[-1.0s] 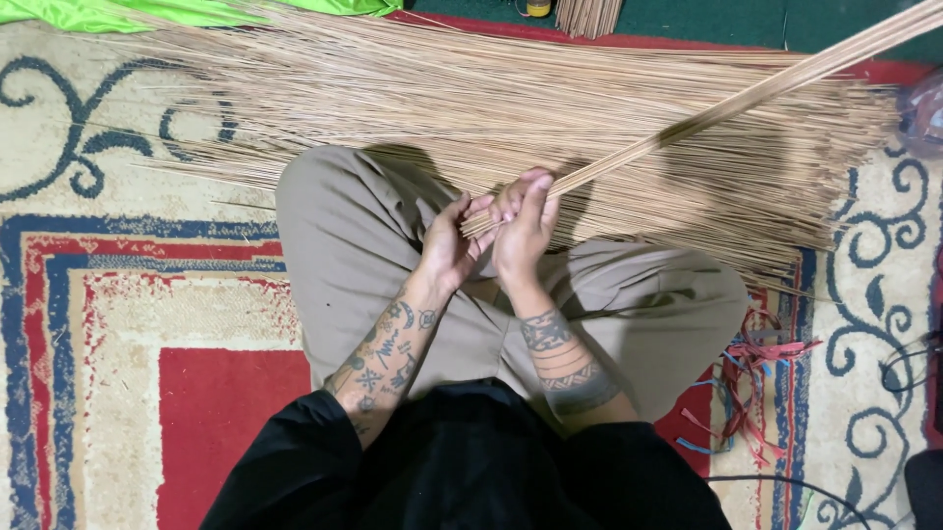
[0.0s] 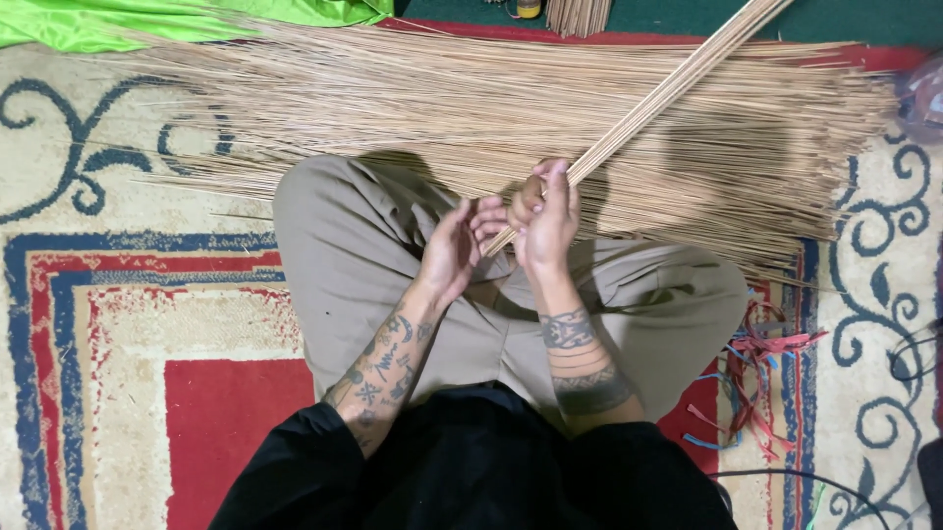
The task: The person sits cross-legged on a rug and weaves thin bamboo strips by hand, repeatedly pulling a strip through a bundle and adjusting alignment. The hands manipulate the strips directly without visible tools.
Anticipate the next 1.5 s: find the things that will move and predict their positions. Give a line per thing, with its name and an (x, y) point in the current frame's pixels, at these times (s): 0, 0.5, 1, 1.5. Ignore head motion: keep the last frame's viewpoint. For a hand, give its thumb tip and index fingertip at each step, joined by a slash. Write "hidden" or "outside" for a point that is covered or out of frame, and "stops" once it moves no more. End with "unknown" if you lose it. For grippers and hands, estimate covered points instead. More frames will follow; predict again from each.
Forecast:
small bundle of thin bamboo strips: (648, 109) (587, 119) (558, 132) (556, 133)
left hand: (465, 199)/(500, 198) (518, 254)/(527, 239) (508, 212)/(514, 222) (506, 214)/(503, 217)
right hand: (570, 166)/(537, 173) (545, 168)/(532, 169) (524, 194)/(520, 187) (516, 193)/(519, 186)

